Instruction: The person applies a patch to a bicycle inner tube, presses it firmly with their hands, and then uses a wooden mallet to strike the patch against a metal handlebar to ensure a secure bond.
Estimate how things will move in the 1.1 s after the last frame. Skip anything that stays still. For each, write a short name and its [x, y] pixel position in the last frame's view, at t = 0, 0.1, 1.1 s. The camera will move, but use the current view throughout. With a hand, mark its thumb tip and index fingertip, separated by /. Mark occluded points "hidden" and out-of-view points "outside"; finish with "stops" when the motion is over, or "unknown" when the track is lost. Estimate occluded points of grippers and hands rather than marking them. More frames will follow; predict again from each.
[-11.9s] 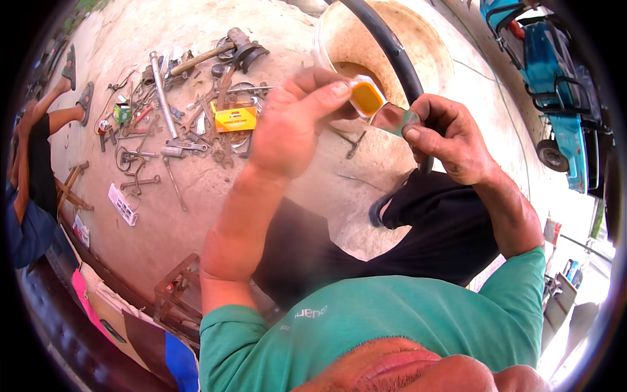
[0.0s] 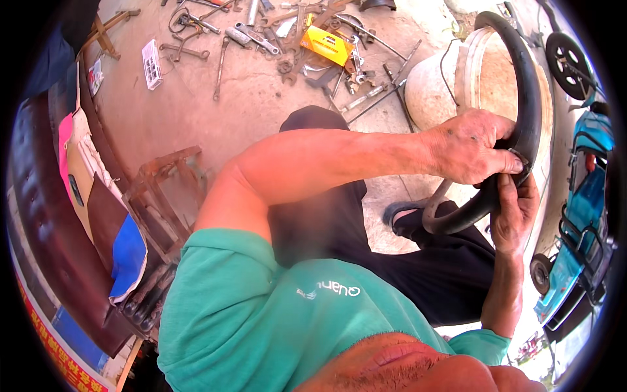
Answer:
black bicycle inner tube: [527, 122] [525, 121] [529, 138]
orange-backed tire patch: [517, 160] [517, 159] [517, 191]
left hand: [517, 165]/[519, 163] [516, 163]/[516, 160] [516, 192]/[510, 179]
right hand: [507, 173]/[499, 155] [503, 175]/[496, 156] [502, 199]/[498, 178]

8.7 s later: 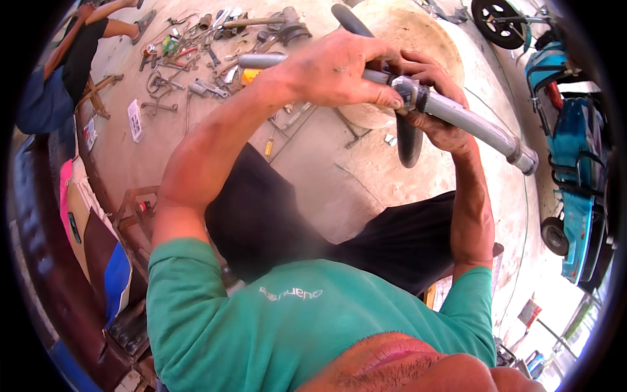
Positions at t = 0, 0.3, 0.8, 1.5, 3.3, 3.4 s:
black bicycle inner tube: [404, 108] [406, 111] [389, 109] [410, 77] [400, 86] [400, 85]
silver metal handlebar: [409, 93] [413, 87] [406, 85] [438, 57] [425, 66] [424, 64]
small yellow screwdriver: [268, 147] [268, 147] [268, 147] [268, 147] [245, 141] [247, 146]
left hand: [390, 102]/[399, 70] [399, 91]/[418, 67] [393, 87]/[405, 76] [233, 38]/[234, 31] [249, 143]/[247, 139] [246, 142]/[247, 140]
right hand: [400, 113]/[407, 81] [405, 107]/[411, 79] [395, 101]/[395, 90] [430, 67]/[427, 59] [422, 71]/[411, 71] [421, 71]/[413, 72]

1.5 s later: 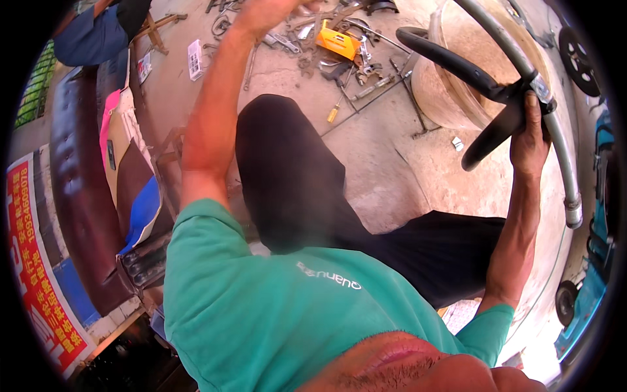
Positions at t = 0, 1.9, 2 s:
black bicycle inner tube: [504, 94] [491, 99] [491, 97]
silver metal handlebar: [537, 86] [521, 88] [521, 86]
small yellow screwdriver: [333, 114] [311, 101] [312, 106]
left hand: outside [315, 104]/[314, 99] [313, 103]/[314, 100]
right hand: [528, 93]/[525, 82] [517, 94]/[505, 88] [516, 93]/[507, 89]

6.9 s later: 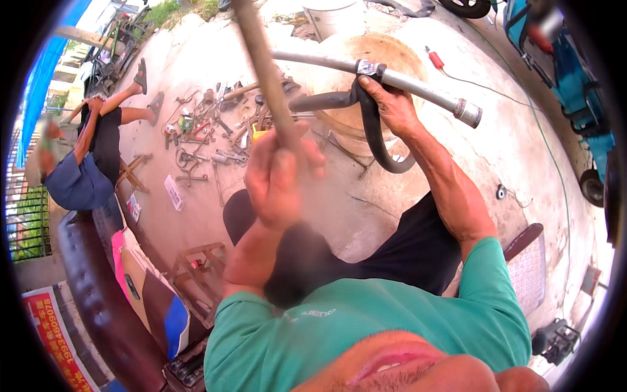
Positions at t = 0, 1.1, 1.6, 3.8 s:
black bicycle inner tube: [361, 97] [367, 98] [373, 103] [361, 96]
silver metal handlebar: [370, 70] [369, 81] [371, 84] [365, 78]
long flat brown striking stick: [266, 78] [291, 88] [355, 93] [352, 118]
left hand: [291, 146]/[308, 121] [296, 166]/[319, 154] [321, 158]/[341, 161] [344, 149]/[358, 155]
right hand: [363, 77]/[363, 78] [367, 94]/[367, 86] [369, 91]/[367, 80] [375, 91]/[374, 81]

